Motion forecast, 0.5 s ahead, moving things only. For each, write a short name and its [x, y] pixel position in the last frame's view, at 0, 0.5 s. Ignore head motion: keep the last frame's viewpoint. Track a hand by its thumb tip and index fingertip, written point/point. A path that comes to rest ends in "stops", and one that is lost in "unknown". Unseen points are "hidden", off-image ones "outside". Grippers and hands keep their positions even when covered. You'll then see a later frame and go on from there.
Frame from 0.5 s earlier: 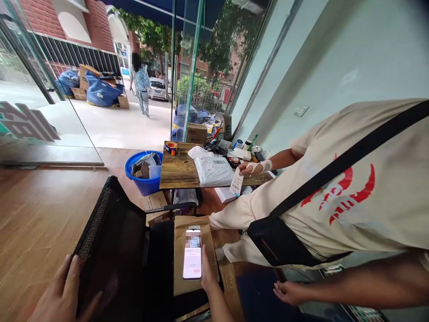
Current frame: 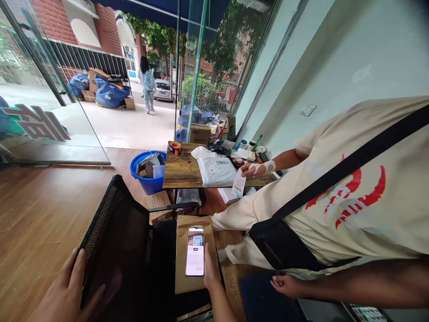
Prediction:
smartphone: [195, 251] [178, 287]
right hand: [205, 245]/[197, 247] [196, 265]/[180, 264]

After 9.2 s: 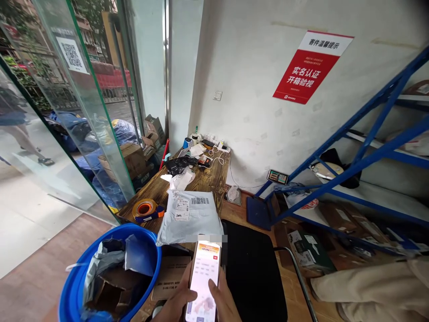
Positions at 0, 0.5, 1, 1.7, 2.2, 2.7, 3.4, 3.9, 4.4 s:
smartphone: [204, 283] [206, 276] [205, 281] [207, 284] [206, 282] [207, 283] [206, 286] [208, 292] [207, 290]
left hand: [193, 293]/[202, 259] [194, 319]/[200, 252] [191, 316]/[198, 253] [193, 314]/[199, 257] [191, 317]/[199, 255] [195, 307]/[198, 258] outside/[194, 257] outside/[203, 262] [193, 318]/[196, 258]
right hand: [212, 277]/[210, 261] [215, 281]/[211, 258] [209, 285]/[213, 262] [217, 267]/[210, 257] [214, 281]/[212, 256] [208, 291]/[211, 262] [205, 297]/[210, 265] [227, 270]/[212, 274] [224, 279]/[211, 271]

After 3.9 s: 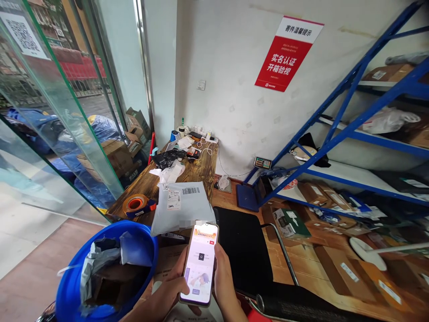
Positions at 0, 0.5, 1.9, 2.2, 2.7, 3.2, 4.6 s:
left hand: [187, 294]/[195, 242] [188, 287]/[189, 240] [188, 281]/[196, 240] [189, 282]/[195, 240] [190, 282]/[198, 239] [190, 285]/[195, 238] [187, 292]/[191, 241]
right hand: [215, 243]/[203, 250] [213, 251]/[202, 247] [211, 252]/[206, 260] [210, 254]/[206, 262] [211, 253]/[207, 261] [213, 254]/[207, 259] [218, 246]/[209, 252]

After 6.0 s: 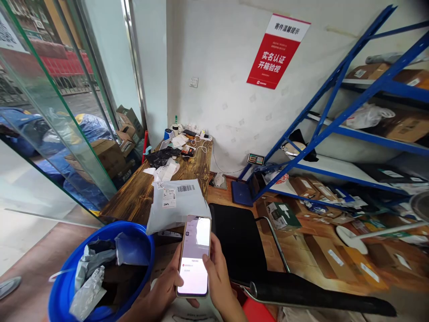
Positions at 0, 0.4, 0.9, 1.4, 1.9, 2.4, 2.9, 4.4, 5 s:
left hand: [180, 282]/[188, 238] [182, 285]/[183, 239] [181, 278]/[187, 238] [183, 281]/[191, 240] [183, 282]/[192, 240] [187, 279]/[188, 240] [186, 272]/[192, 237] [191, 278]/[187, 238] [190, 276]/[187, 239]
right hand: [205, 253]/[206, 231] [210, 260]/[216, 230] [195, 276]/[199, 241] [203, 262]/[202, 242] [205, 262]/[202, 243] [214, 248]/[204, 248] [202, 281]/[202, 248] [198, 277]/[202, 243] [200, 278]/[201, 245]

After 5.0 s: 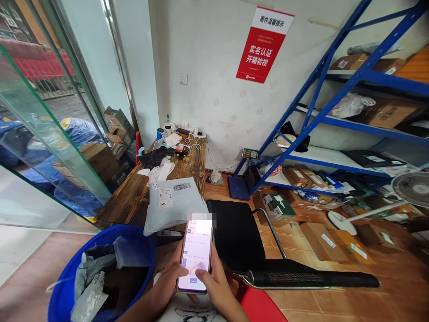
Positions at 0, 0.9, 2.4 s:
left hand: [188, 271]/[185, 236] [185, 250]/[186, 235] [186, 253]/[190, 232]
right hand: [198, 272]/[199, 240] [198, 277]/[198, 238] [204, 251]/[199, 219]

